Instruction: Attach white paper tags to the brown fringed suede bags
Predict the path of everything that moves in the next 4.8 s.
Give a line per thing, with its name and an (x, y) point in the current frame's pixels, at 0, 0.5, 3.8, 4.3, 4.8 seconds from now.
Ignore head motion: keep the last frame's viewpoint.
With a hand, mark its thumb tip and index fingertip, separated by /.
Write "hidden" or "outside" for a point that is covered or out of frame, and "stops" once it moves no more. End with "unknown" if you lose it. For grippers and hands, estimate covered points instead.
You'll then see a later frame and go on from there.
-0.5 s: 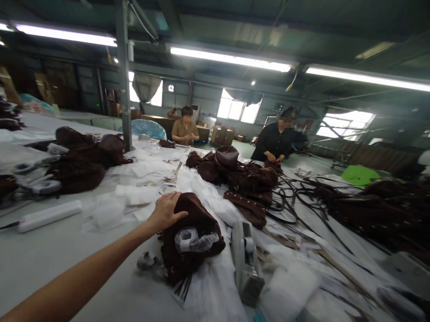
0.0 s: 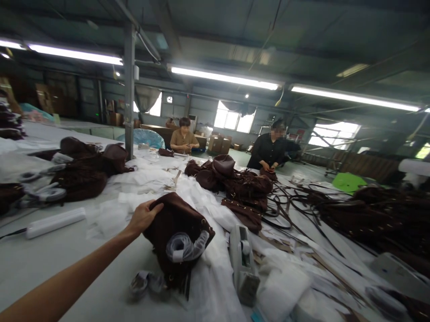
brown fringed suede bag: (177, 231) (139, 272) (124, 305) (118, 321) (117, 318)
left hand: (164, 204)/(163, 207) (106, 220)/(110, 217) outside outside outside

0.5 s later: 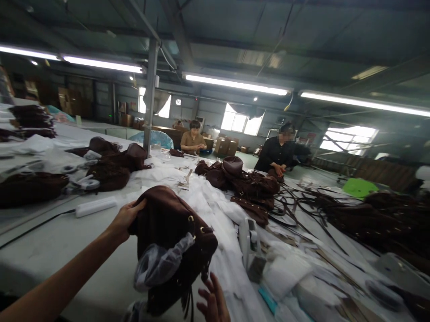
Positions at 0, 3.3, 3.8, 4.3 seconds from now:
brown fringed suede bag: (173, 241) (164, 264) (159, 277) (160, 271)
left hand: (149, 201)/(150, 200) (168, 300)/(179, 279) (139, 317)/(153, 299) (146, 290)/(158, 280)

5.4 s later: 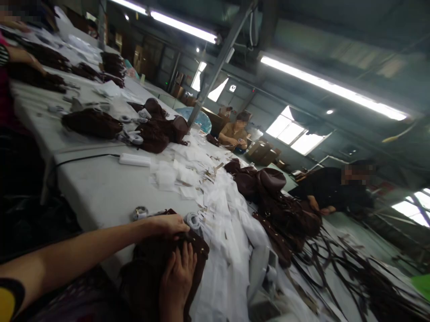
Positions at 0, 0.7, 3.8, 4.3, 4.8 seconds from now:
brown fringed suede bag: (165, 268) (169, 264) hidden (168, 256) (165, 265)
white paper tag: hidden hidden (167, 171) (162, 171) (161, 192)
left hand: (193, 230)/(181, 234) (177, 235)/(174, 250) (164, 176)/(163, 171) (161, 172)/(156, 165) (168, 189)/(170, 189)
right hand: (174, 256)/(177, 244) (190, 261)/(193, 249) unknown

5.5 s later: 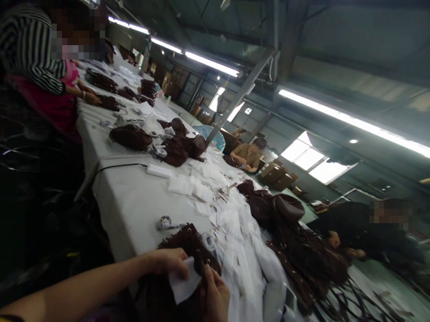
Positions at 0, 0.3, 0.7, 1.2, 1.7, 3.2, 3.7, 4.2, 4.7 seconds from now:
brown fringed suede bag: (180, 282) (182, 279) (180, 283) (180, 285) (182, 287) (181, 286) (180, 284) (178, 285) (177, 290)
white paper tag: (183, 281) (181, 270) (188, 274) (188, 274) (195, 265) (188, 267) (188, 266) (189, 261) (188, 273)
left hand: (185, 279)/(189, 276) (195, 252)/(193, 267) (195, 262)/(195, 264) (194, 259)/(195, 262) (197, 264)/(198, 264) (196, 256)/(190, 260) (195, 254)/(192, 259) (194, 260)/(196, 266) (189, 273)/(196, 276)
right hand: (207, 263)/(200, 270) (194, 260)/(187, 265) (189, 277)/(194, 269) (198, 273)/(196, 273) (200, 272)/(200, 273) (194, 270)/(193, 263) (194, 258)/(186, 258) (194, 257)/(189, 268) (196, 262)/(195, 281)

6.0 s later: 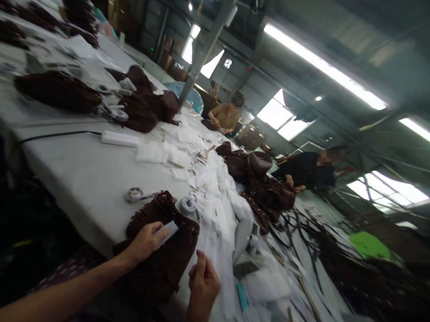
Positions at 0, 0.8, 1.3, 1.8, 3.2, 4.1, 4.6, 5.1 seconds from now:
brown fringed suede bag: (161, 257) (161, 256) (161, 254) (160, 257) (161, 246) (161, 255) stops
left hand: (172, 229)/(166, 237) (171, 233)/(169, 239) (172, 233)/(169, 239) (171, 231)/(168, 239) (162, 222)/(161, 233) (166, 234)/(169, 235) (166, 236)/(170, 235) (168, 242)/(174, 233)
right hand: (203, 255)/(197, 255) (259, 258)/(253, 264) (260, 263)/(258, 266) unknown

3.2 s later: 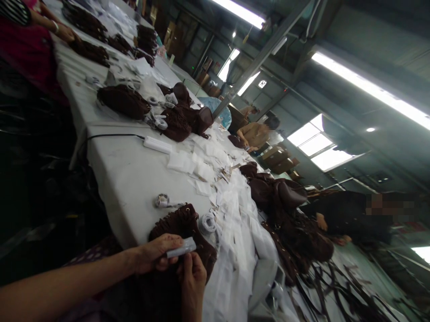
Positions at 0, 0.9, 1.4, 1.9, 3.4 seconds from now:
brown fringed suede bag: (178, 267) (176, 276) (175, 274) (177, 275) (173, 273)
white paper tag: (181, 248) (182, 257) (182, 257) (187, 256) (186, 258)
left hand: (184, 240)/(180, 252) (185, 254)/(186, 255) (184, 256)/(187, 255) (186, 264)/(191, 254) (188, 258)/(190, 258)
right hand: (188, 251)/(181, 262) (278, 314)/(270, 318) unknown

